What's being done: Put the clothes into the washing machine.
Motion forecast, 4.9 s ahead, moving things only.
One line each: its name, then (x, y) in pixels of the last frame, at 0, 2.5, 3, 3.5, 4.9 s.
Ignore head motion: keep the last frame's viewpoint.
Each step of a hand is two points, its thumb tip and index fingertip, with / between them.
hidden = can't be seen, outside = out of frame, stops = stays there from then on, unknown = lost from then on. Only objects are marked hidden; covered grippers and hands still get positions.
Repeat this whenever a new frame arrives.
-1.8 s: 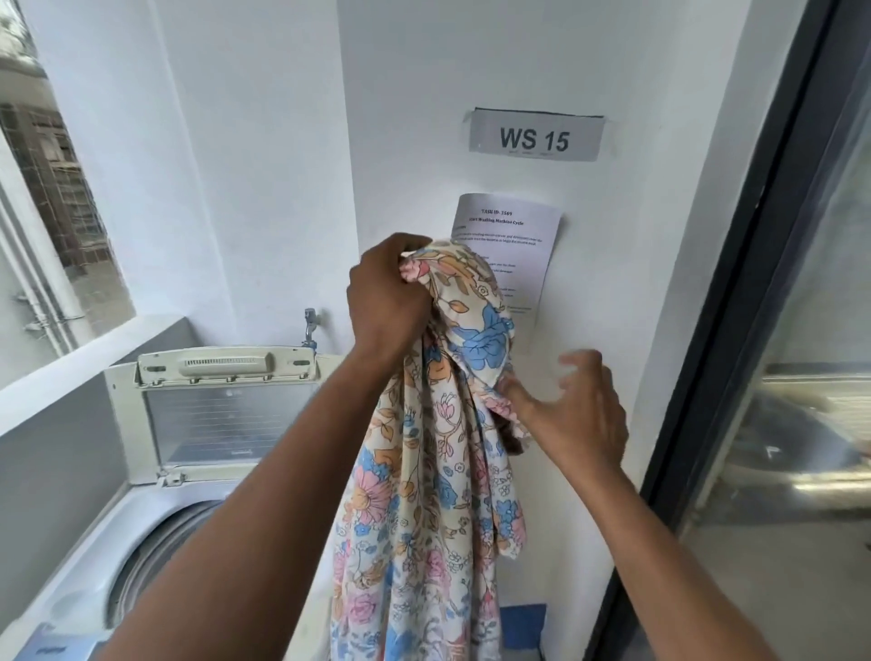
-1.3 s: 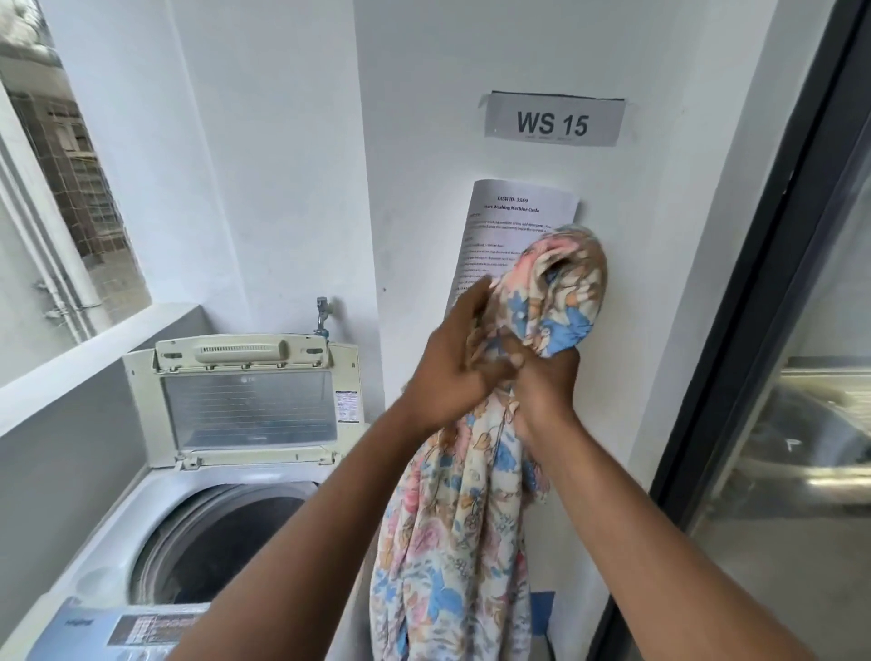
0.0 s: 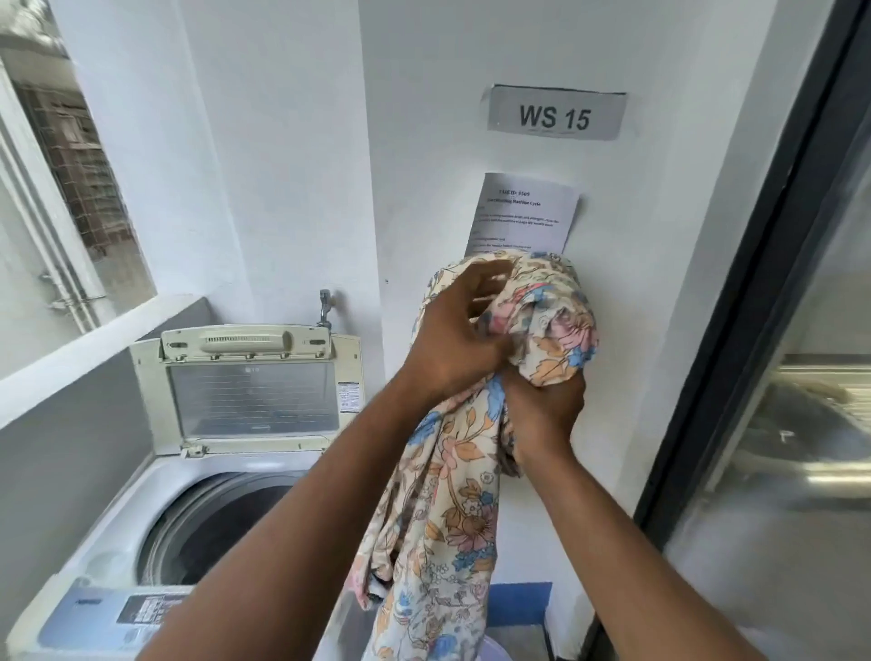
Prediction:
floral patterned cloth: (470, 416) hidden (226, 468) (228, 527) (252, 554)

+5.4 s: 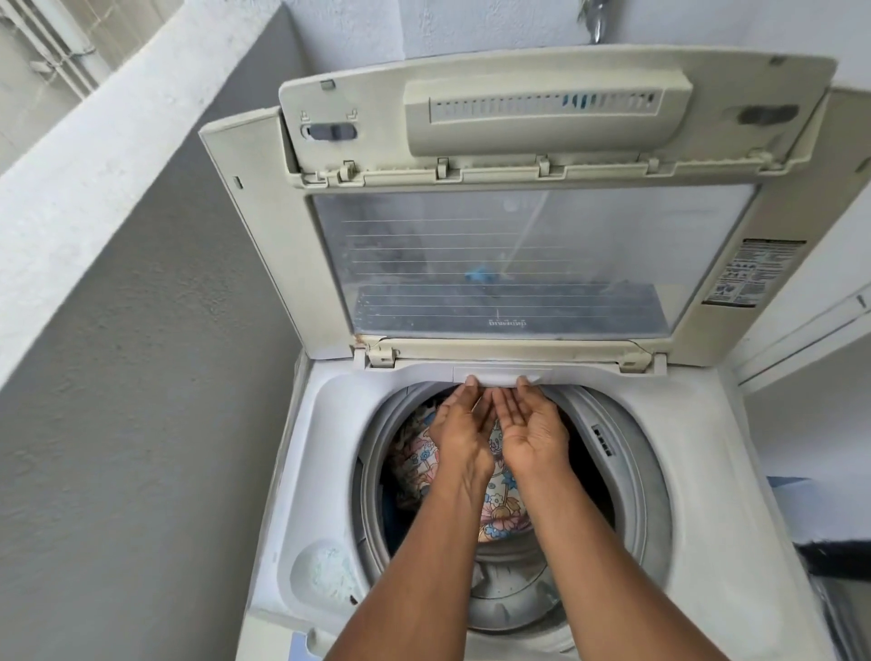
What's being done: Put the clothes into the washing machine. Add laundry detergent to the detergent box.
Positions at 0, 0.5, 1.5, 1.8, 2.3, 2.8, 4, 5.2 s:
white detergent drawer: (499, 376) (502, 381) (497, 401) stops
left hand: (483, 385)/(481, 384) (486, 391)/(478, 395) (460, 447)/(460, 441) (373, 469)/(365, 454) unknown
right hand: (508, 386)/(515, 383) (504, 393)/(516, 392) (496, 443)/(512, 432) (416, 421)/(443, 404) outside outside outside outside

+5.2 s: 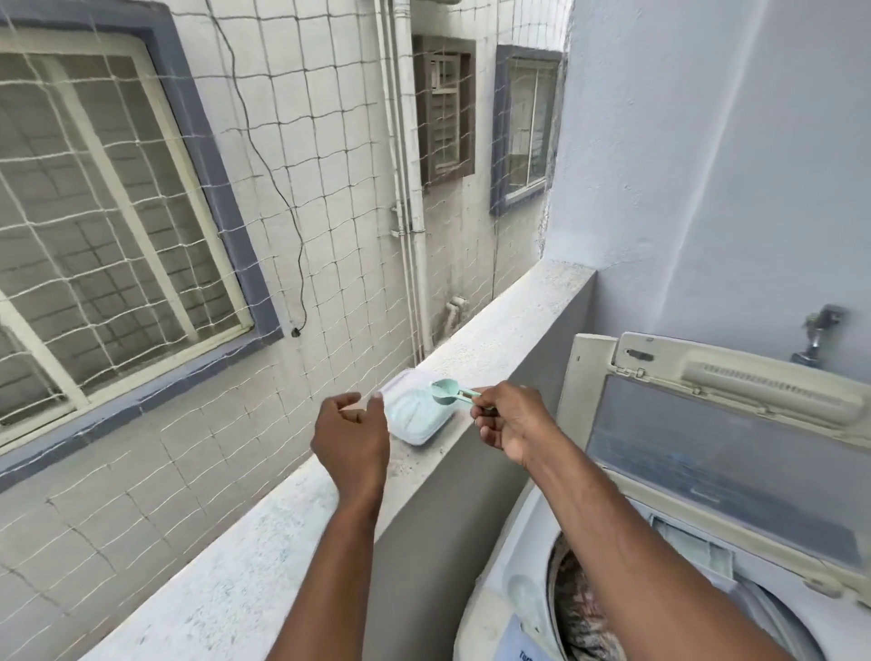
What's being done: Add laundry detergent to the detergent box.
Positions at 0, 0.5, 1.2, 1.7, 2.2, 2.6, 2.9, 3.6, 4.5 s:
small green scoop: (452, 393) (588, 408) (714, 526) (700, 536) (730, 556) (713, 541) (698, 532) (688, 479) (433, 393)
left hand: (375, 389)/(362, 395) (544, 408)/(528, 404) (661, 525)/(650, 505) (668, 575)/(667, 539) (668, 576)/(665, 536) (668, 581)/(658, 536) (659, 577)/(654, 534) (637, 493)/(620, 468) (406, 388)/(384, 371)
right hand: (479, 408)/(469, 401) (622, 434)/(609, 420) (744, 562)/(733, 553) (717, 560)/(711, 547) (742, 572)/(734, 566) (724, 581)/(717, 557) (704, 579)/(708, 550) (693, 501)/(707, 499) (447, 403)/(452, 402)

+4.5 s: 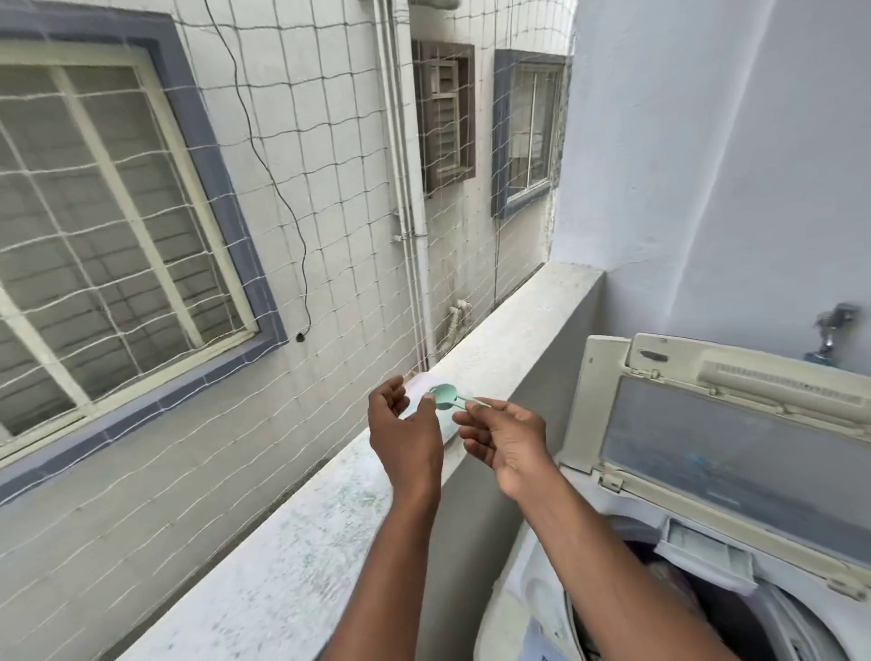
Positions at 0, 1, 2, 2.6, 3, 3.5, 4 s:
white detergent drawer: (706, 556) (706, 556) (719, 548) (713, 547) (714, 538) stops
small green scoop: (449, 397) (444, 416) stops
left hand: (424, 392)/(401, 376) (587, 435)/(569, 411) (684, 556)/(663, 528) (675, 547)/(671, 542) (676, 534)/(669, 528) (670, 526)/(672, 527) (679, 524)/(671, 526)
right hand: (464, 407)/(469, 405) (633, 430)/(632, 441) (750, 584)/(769, 575) (743, 592)/(749, 580) (747, 571)/(752, 565) (745, 567)/(750, 567) (741, 559)/(751, 562)

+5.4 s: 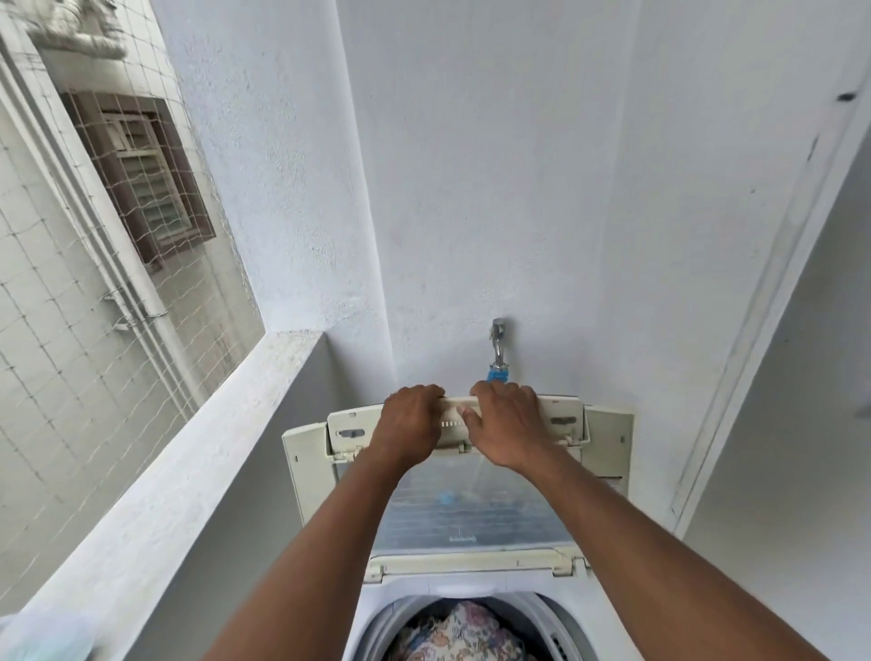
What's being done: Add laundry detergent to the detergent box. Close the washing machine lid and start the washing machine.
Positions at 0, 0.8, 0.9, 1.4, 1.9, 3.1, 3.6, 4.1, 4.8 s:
folding washing machine lid with window: (460, 491) (460, 506) (459, 512) (462, 556) (470, 624) outside stops
left hand: (435, 413)/(438, 402) (451, 441)/(447, 441) (452, 455)/(448, 456) (450, 567)/(453, 548) outside outside outside outside outside
right hand: (463, 406)/(476, 394) (463, 447)/(480, 440) (463, 460)/(483, 453) (468, 575)/(462, 548) outside outside outside outside outside

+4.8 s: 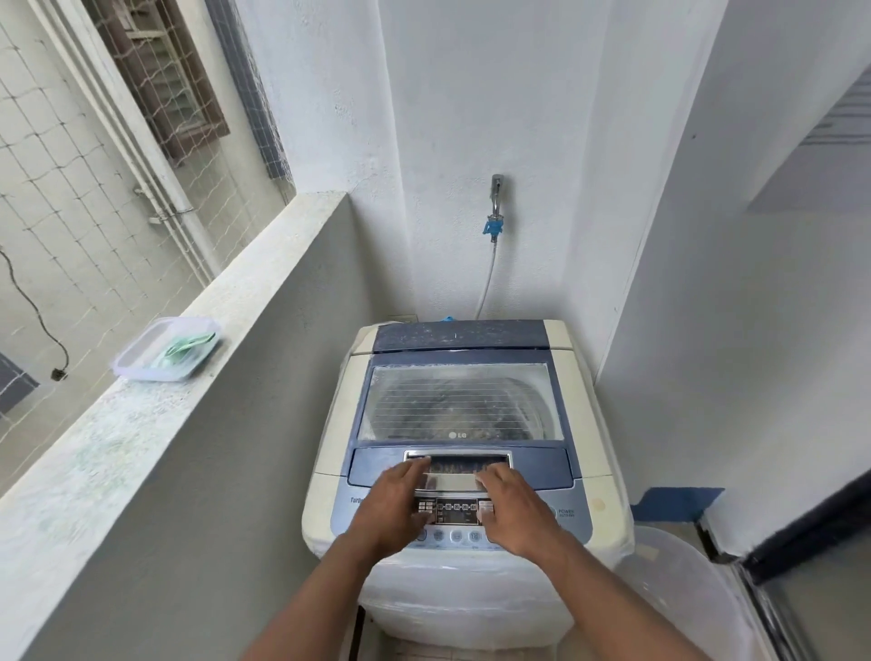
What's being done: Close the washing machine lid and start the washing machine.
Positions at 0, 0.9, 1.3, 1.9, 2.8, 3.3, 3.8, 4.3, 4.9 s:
left hand: (431, 516)/(428, 456) (421, 555)/(376, 483) (418, 558)/(380, 485) (414, 567)/(380, 485) stops
right hand: (480, 514)/(475, 484) (541, 552)/(544, 508) (543, 552)/(545, 509) (545, 556)/(543, 511) (548, 555)/(553, 528) (546, 550)/(547, 518) (543, 554)/(550, 520) (546, 549)/(550, 515) (537, 566)/(544, 510)

